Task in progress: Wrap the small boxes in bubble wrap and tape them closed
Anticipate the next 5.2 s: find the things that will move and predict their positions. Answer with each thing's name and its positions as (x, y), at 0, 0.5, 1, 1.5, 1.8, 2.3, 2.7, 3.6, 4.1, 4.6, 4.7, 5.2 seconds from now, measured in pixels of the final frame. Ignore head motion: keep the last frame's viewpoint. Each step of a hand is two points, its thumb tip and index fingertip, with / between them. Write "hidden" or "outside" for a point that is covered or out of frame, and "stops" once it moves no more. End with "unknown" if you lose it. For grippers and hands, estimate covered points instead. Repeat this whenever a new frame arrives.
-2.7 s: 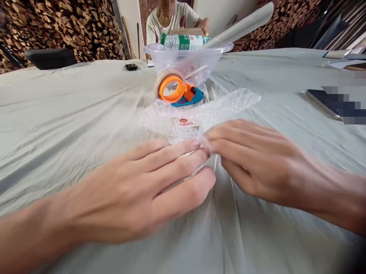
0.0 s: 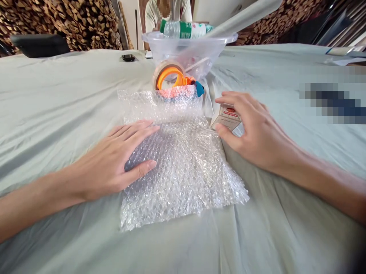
small white cardboard box with red logo: (226, 119) (229, 115) (233, 114) (232, 110) (229, 108) (216, 112) (215, 105) (199, 105) (181, 132) (179, 130) (179, 132) (180, 129)
left hand: (155, 159)/(158, 131) (152, 153)/(158, 133) (151, 153)/(153, 132) (149, 155)/(152, 129) (150, 156)/(152, 131) (150, 158)/(153, 131) (149, 159)/(154, 132) (150, 160)/(155, 133) (150, 160)/(154, 132) (147, 157)/(150, 118) stops
right hand: (217, 125)/(211, 103) (229, 120)/(216, 103) (201, 146)/(186, 132) (225, 122)/(221, 97) (222, 119)/(235, 104) (221, 121)/(213, 103) (217, 118)/(220, 104) (205, 119)/(223, 105) (190, 138)/(187, 120) (189, 134)/(182, 124) stops

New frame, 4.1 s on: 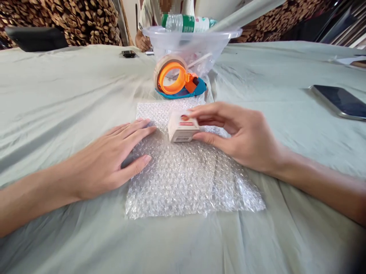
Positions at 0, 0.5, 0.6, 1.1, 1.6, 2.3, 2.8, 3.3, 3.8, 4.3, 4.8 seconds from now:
small white cardboard box with red logo: (183, 127) (181, 126) (181, 128) (182, 124) (182, 128) (185, 118) (185, 118) (185, 118) (177, 128) hidden hidden
bubble wrap sheet: (186, 161) (186, 161) (186, 161) (186, 161) (186, 161) (205, 146) (209, 151) (208, 148) (204, 151) (196, 150) (204, 147)
left hand: (150, 157)/(154, 128) (147, 154)/(150, 113) (147, 154)/(150, 114) (148, 154)/(151, 116) (149, 157)/(149, 119) (139, 138)/(145, 94) (146, 140)/(159, 90) (152, 131)/(155, 129) (158, 135)/(178, 113) (175, 121)/(184, 108) (181, 111)/(160, 95)
right hand: (193, 133)/(190, 115) (192, 130)/(184, 119) (193, 130)/(184, 119) (194, 131)/(183, 118) (199, 128)/(186, 119) (226, 116)/(222, 103) (212, 131)/(201, 110) (213, 133)/(201, 114) (204, 145)/(185, 135) (205, 137)/(183, 131) (212, 144)/(184, 132)

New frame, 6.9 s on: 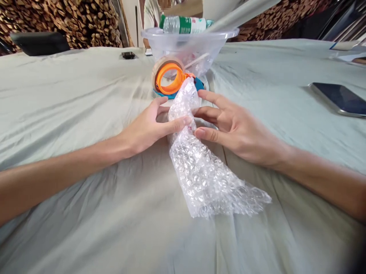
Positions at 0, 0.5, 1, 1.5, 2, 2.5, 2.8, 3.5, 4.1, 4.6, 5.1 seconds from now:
bubble wrap sheet: (197, 156) (193, 140) (198, 152) (199, 161) (206, 146) (204, 144) (204, 131) (213, 128) (223, 129) (214, 123) (204, 116)
left hand: (191, 116)/(179, 95) (191, 115)/(184, 96) (185, 112)/(182, 118) (165, 136)/(195, 124) (191, 131)/(183, 133) (188, 125)/(178, 131) (174, 126)/(173, 142) (182, 125)/(180, 121) (178, 135)/(185, 134) unknown
right hand: (190, 127)/(188, 87) (189, 130)/(189, 79) (193, 128)/(181, 100) (207, 134)/(176, 113) (193, 140)/(189, 138) (194, 131)/(195, 137) (201, 122)/(217, 134) (205, 127)/(222, 138) (209, 126)/(228, 138) unknown

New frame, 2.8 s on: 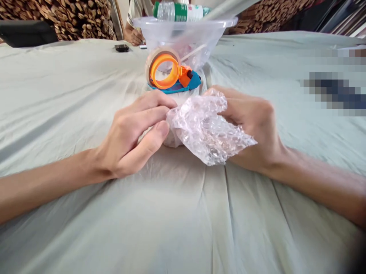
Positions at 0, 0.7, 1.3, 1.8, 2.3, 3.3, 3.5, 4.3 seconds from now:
bubble wrap sheet: (200, 128) (209, 125) (220, 126) (210, 119) (200, 112) (193, 124) (193, 126) (190, 129)
left hand: (168, 123)/(168, 140) (177, 122)/(174, 117) (173, 133)/(180, 132) unknown
right hand: (197, 118)/(214, 131) (202, 124)/(219, 135) (206, 123)/(226, 135) unknown

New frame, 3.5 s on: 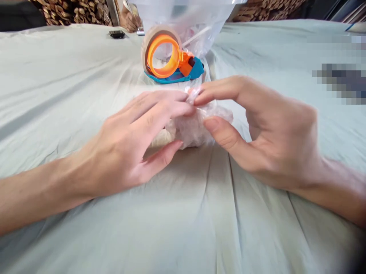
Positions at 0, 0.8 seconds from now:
left hand: (174, 142)/(199, 121) (180, 145)/(189, 113)
right hand: (206, 123)/(190, 117) (189, 147)/(181, 106)

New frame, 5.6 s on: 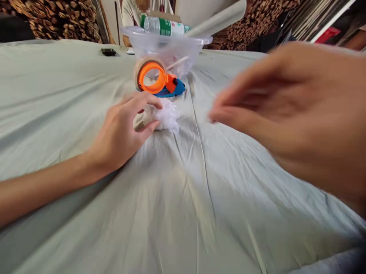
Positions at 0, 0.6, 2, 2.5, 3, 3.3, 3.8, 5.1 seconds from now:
strip of clear tape: (207, 126) (171, 110) (171, 113) (170, 108) hidden hidden hidden hidden
left hand: (155, 120)/(162, 109) (159, 113)/(165, 109) (158, 119)/(169, 118) (158, 118)/(166, 119) (156, 118)/(160, 122) (154, 118)/(159, 120) (157, 120)/(162, 96) (164, 131)/(161, 88)
right hand: (209, 124)/(234, 107) (151, 94)/(168, 90) (151, 94)/(162, 98) (156, 102)/(162, 103) unknown

